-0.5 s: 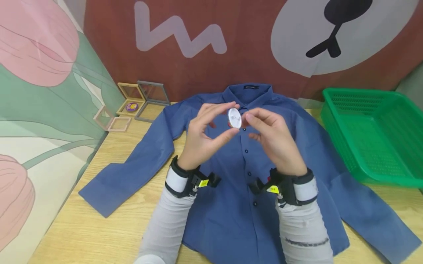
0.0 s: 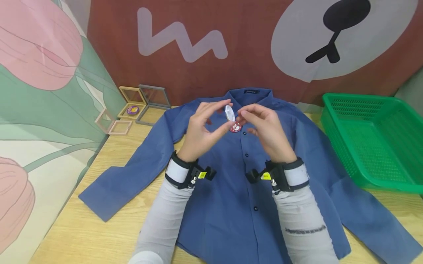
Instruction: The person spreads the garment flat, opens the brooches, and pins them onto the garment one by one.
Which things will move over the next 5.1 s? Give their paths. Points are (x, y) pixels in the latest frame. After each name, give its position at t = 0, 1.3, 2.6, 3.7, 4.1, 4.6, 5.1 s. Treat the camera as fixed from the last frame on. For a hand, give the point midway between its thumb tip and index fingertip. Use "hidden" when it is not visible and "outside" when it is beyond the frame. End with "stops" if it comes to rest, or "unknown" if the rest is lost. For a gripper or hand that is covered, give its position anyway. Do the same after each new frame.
gray and yellow round brooch: (229, 114) (220, 113) (216, 122) stops
left hand: (233, 113) (223, 111) (221, 121) stops
right hand: (241, 112) (229, 108) (225, 128) (226, 124) stops

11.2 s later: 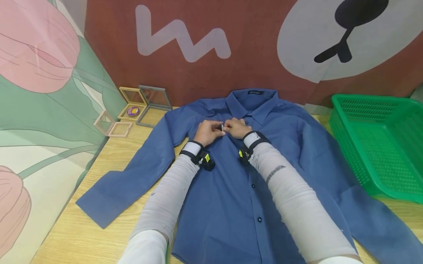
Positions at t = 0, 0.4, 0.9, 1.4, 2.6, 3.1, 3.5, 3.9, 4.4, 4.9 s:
left hand: (226, 127) (227, 128) (231, 131) (228, 137) (229, 139) (218, 163) (213, 167) (213, 165) (213, 164) (206, 152)
right hand: (226, 130) (227, 130) (241, 125) (252, 133) (254, 140) (255, 173) stops

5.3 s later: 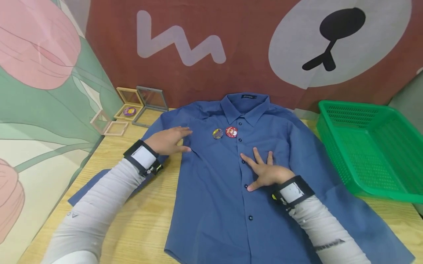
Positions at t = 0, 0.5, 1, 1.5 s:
left hand: (193, 141) (172, 127) (157, 115) (140, 109)

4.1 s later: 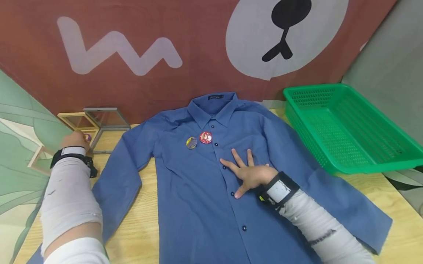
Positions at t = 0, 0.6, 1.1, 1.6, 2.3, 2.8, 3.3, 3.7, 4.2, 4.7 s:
purple round brooch with yellow cartoon face: (87, 137) (81, 140) (75, 140) (71, 126) (96, 125) (124, 131) (163, 144) (189, 149) (219, 159) (231, 156)
left hand: (85, 142) (77, 138) (71, 138) (68, 124) (96, 123) (126, 127) (167, 142) (193, 148) (223, 161) (236, 159)

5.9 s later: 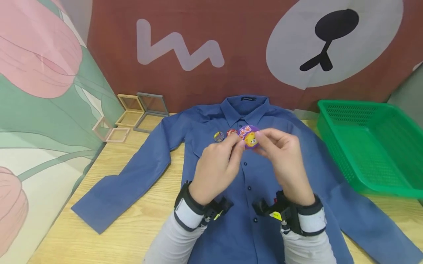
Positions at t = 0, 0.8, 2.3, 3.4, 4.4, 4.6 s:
purple round brooch with yellow cartoon face: (249, 137) (234, 136) (238, 136) (243, 138) (239, 137) (239, 137)
left hand: (244, 149) (235, 142) (234, 135) (239, 134) (234, 126) (238, 132)
right hand: (255, 135) (238, 144) (244, 137) (241, 136) stops

